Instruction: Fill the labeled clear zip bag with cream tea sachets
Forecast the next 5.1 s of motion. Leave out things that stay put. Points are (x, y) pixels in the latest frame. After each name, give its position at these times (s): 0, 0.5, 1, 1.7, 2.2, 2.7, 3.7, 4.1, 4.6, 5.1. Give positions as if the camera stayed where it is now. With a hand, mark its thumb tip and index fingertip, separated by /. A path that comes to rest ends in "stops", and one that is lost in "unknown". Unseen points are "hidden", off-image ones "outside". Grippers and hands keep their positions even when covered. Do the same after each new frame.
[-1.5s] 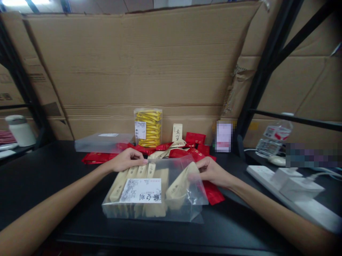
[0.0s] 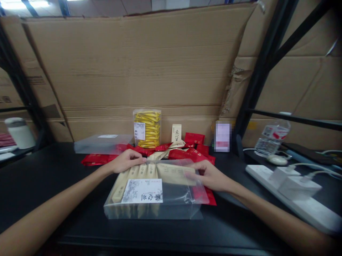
clear plastic bag with white label: (156, 191) (156, 191) (155, 191) (158, 193) (159, 193) (158, 193) (161, 191) (160, 194) stops
cream tea sachet: (176, 174) (175, 177) (174, 181) (164, 185) (163, 185) (163, 185) (175, 195) stops
left hand: (146, 161)/(136, 168) (147, 161)/(137, 168) (147, 160)/(138, 168) (147, 160)/(151, 163) (148, 160)/(153, 160) (149, 162)/(154, 159) (148, 162)/(148, 170) (150, 163)/(151, 169) (150, 167)/(153, 170) (151, 166)/(156, 170)
right hand: (186, 177)/(183, 183) (185, 182)/(178, 183) (182, 194)/(181, 187) (179, 189)/(169, 187) (180, 192)/(167, 186) (180, 196)/(168, 187) (195, 167)/(193, 170) (196, 156)/(192, 159) (189, 169)/(181, 166) (187, 175)/(180, 165)

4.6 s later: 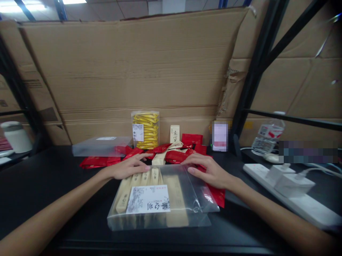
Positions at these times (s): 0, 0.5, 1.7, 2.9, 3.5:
left hand: (150, 169)/(154, 172) (151, 168)/(156, 172) (151, 169)/(156, 164) stops
right hand: (188, 171)/(181, 168) (187, 176)/(180, 167) (188, 181)/(180, 168) stops

